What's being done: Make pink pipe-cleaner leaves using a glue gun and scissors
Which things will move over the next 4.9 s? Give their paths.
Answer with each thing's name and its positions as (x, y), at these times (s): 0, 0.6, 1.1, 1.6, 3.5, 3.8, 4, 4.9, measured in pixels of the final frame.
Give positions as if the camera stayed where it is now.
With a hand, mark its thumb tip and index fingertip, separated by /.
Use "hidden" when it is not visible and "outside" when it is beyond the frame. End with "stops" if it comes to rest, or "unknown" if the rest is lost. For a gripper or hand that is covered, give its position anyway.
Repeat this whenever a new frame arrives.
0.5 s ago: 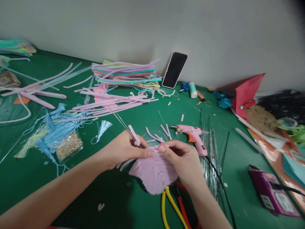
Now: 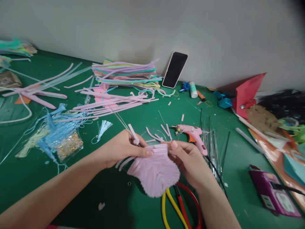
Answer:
pink pipe-cleaner leaf with wire stem: (154, 170) (155, 170) (158, 166) (160, 164) (180, 132) (181, 133) (164, 149) (151, 157)
left hand: (154, 154)/(151, 153) (154, 154)/(150, 151) (154, 154)/(150, 150) (152, 138)/(150, 148) (160, 155)/(155, 164) (144, 179)/(140, 182) (140, 141)/(143, 126) (148, 155)/(148, 154)
right hand: (168, 145)/(162, 150) (165, 143)/(167, 155) (166, 141)/(167, 152) (168, 143)/(172, 156) (189, 134)/(183, 136) (190, 133)/(184, 137) (171, 143)/(174, 153) (180, 140)/(179, 128)

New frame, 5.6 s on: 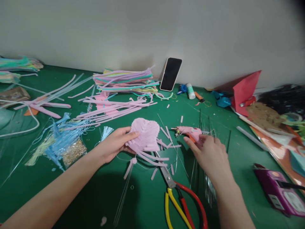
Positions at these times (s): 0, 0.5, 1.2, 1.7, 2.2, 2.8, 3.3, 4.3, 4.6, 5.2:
pink pipe-cleaner leaf with wire stem: (144, 135) (141, 129) (139, 128) (140, 130) stops
pink hot glue gun: (192, 132) (203, 128) (193, 142) (190, 143) stops
left hand: (143, 133)/(144, 133) (141, 132)/(140, 128) (134, 127)/(138, 130) (137, 129)/(139, 132) (139, 129)/(141, 131) (140, 130)/(140, 134) (139, 130)/(139, 133) (139, 130)/(138, 134) (140, 130)/(140, 134) (139, 130)/(140, 132)
right hand: (186, 137)/(199, 136) (199, 135)/(212, 134) (186, 143)/(186, 139) (184, 146)/(181, 139) stops

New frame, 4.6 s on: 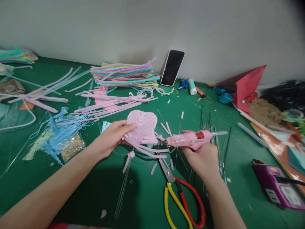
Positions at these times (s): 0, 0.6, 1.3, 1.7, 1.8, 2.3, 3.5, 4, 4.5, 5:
pink hot glue gun: (189, 139) (189, 139) (190, 139) (189, 139) (189, 139) (190, 139) (202, 128) stops
left hand: (139, 125)/(140, 129) (139, 125)/(140, 127) (139, 124)/(140, 127) (139, 125)/(140, 129) (139, 125)/(139, 129) (139, 125)/(140, 129) (139, 123)/(141, 125) (140, 126)/(144, 125) stops
right hand: (184, 142)/(180, 134) (184, 143)/(179, 135) (184, 143)/(179, 135) (184, 143)/(180, 135) (184, 143)/(180, 135) (183, 142)/(181, 138) (165, 145)/(162, 145) (170, 145)/(168, 140) (173, 139)/(172, 140) (171, 137)/(171, 140)

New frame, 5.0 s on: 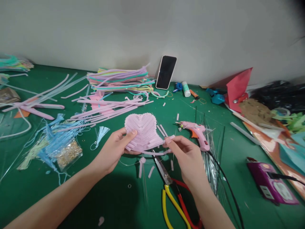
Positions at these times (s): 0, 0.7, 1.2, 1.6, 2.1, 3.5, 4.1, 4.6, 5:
pink pipe-cleaner leaf with wire stem: (142, 132) (140, 131) (143, 139) (136, 166) (135, 169) (128, 178) (129, 176) stops
left hand: (139, 131)/(142, 129) (136, 130)/(140, 128) (139, 138)/(142, 133) (149, 154)/(143, 156) (149, 154)/(146, 155) (146, 163)/(140, 167) (146, 157)/(143, 162) (147, 156)/(146, 158) (147, 154)/(146, 158)
right hand: (166, 140)/(166, 143) (170, 140)/(168, 129) (159, 147)/(161, 146) (153, 156)/(152, 155) (151, 159)/(150, 156) (152, 154)/(147, 137) (150, 163)/(145, 160) (156, 161)/(155, 151) (145, 173)/(149, 167)

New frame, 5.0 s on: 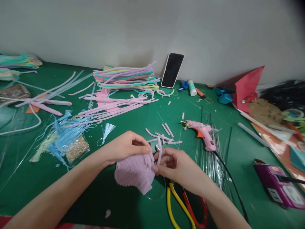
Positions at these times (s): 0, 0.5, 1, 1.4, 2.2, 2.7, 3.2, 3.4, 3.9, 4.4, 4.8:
left hand: (154, 151)/(152, 155) (154, 156)/(150, 159) (153, 156)/(151, 155) (153, 156)/(151, 156) (151, 149)/(150, 149) (151, 150)/(148, 151) (152, 155)/(151, 158) (152, 155)/(150, 158) (151, 155)/(149, 158) (152, 159)/(148, 160) (151, 158)/(147, 160)
right hand: (151, 170)/(154, 164) (153, 164)/(156, 164) (154, 164)/(156, 163) (152, 166)/(154, 164) (153, 167)/(157, 163) (153, 167)/(157, 164) (150, 153)/(154, 157) (151, 154)/(155, 158) (152, 154)/(157, 158) (153, 151)/(155, 155) (153, 158)/(156, 161)

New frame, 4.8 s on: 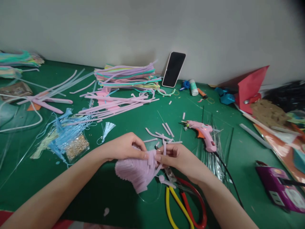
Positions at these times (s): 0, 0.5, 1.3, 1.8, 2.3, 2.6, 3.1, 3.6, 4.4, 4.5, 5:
pink pipe-cleaner leaf with wire stem: (137, 170) (137, 170) (134, 167) (134, 167) (130, 171) (128, 174) stops
pink hot glue gun: (203, 129) (203, 129) (203, 129) (193, 132) (177, 138) (176, 140) stops
right hand: (152, 158)/(155, 161) (150, 159)/(155, 162) (201, 133)/(212, 136) (191, 139)/(198, 141) (180, 144)/(190, 150) stops

